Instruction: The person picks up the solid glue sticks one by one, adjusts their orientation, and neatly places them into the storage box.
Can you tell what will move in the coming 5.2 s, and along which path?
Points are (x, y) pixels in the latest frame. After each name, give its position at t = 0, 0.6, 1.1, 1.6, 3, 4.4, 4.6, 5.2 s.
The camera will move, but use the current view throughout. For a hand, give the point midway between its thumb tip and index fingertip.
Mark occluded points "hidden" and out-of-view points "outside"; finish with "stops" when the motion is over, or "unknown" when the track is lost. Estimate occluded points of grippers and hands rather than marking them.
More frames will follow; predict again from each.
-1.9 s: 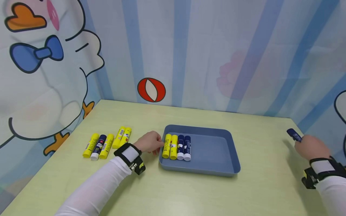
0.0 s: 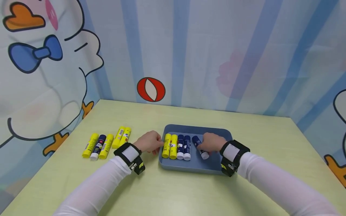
navy glue stick with white base: (201, 148) (193, 148) stops
yellow glue stick: (125, 137) (125, 137) (125, 137) (125, 137) (125, 137) (136, 136) (140, 132) (164, 133)
left hand: (162, 143) (162, 143) (162, 144) (162, 143) (156, 138) (136, 136) (142, 133) (164, 133)
right hand: (199, 147) (193, 148) (193, 148) (206, 135) (227, 151) (227, 150) (227, 150) (226, 139)

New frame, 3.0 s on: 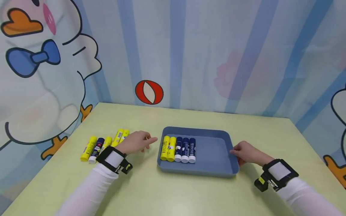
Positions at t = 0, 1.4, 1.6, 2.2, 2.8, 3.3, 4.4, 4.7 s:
yellow glue stick: (124, 136) (134, 138) (138, 134) (162, 135) (185, 142) (188, 146) (219, 140) (223, 145)
left hand: (155, 140) (135, 138) (140, 135) (162, 135) (182, 141) (185, 145) (162, 141) (163, 143)
right hand: (226, 152) (226, 151) (225, 151) (224, 140) (191, 139) (190, 147) (218, 144) (222, 147)

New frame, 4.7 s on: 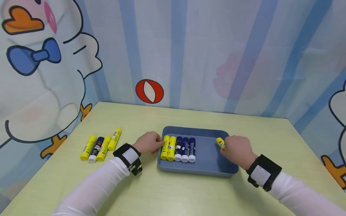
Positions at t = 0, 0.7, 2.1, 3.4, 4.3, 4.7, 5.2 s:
yellow glue stick: (223, 145) (225, 152) (228, 156) stops
yellow glue stick: (115, 139) (115, 139) (115, 139) (116, 139) (140, 124) (165, 127) (184, 135)
left hand: (163, 143) (162, 144) (161, 142) (121, 135) (143, 120) (168, 122) (184, 134)
right hand: (222, 147) (220, 150) (227, 151) (226, 150) (226, 149) (215, 124) (191, 131)

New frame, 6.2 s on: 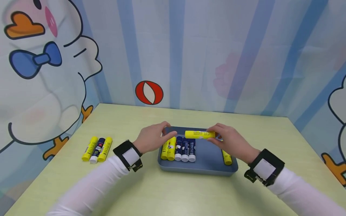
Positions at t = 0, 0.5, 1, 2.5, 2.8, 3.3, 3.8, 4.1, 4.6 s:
yellow glue stick: (200, 134) (221, 143) (221, 150) stops
left hand: (172, 130) (162, 142) (160, 144) (162, 144) (160, 147) (127, 139) (113, 143) (115, 142) (118, 143)
right hand: (205, 136) (220, 144) (218, 149) (228, 145) (228, 149) stops

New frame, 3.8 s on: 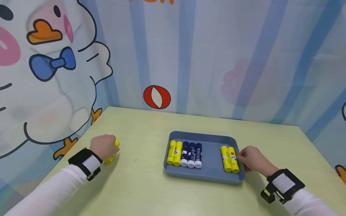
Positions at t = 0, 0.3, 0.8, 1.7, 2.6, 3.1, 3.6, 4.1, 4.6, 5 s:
yellow glue stick: (112, 152) (114, 152) (118, 152) (176, 141) (216, 154) (219, 158) stops
left hand: (120, 145) (122, 144) (125, 145) (177, 132) (214, 142) (216, 144) (217, 144) (187, 137) (119, 136) (110, 145)

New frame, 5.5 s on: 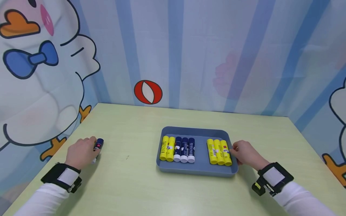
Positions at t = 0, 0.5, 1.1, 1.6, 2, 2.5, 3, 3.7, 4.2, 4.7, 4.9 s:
navy glue stick with white base and red logo: (97, 149) (100, 149) (107, 147) (143, 133) (182, 136) (201, 143) (205, 151) stops
yellow glue stick: (85, 151) (85, 151) (85, 151) (86, 151) (90, 151) (99, 149) (107, 149) (124, 149) (139, 153) (156, 149) (156, 149)
left hand: (103, 145) (104, 147) (113, 144) (146, 125) (181, 126) (201, 134) (204, 140) (204, 138) (171, 121) (151, 124) (152, 129)

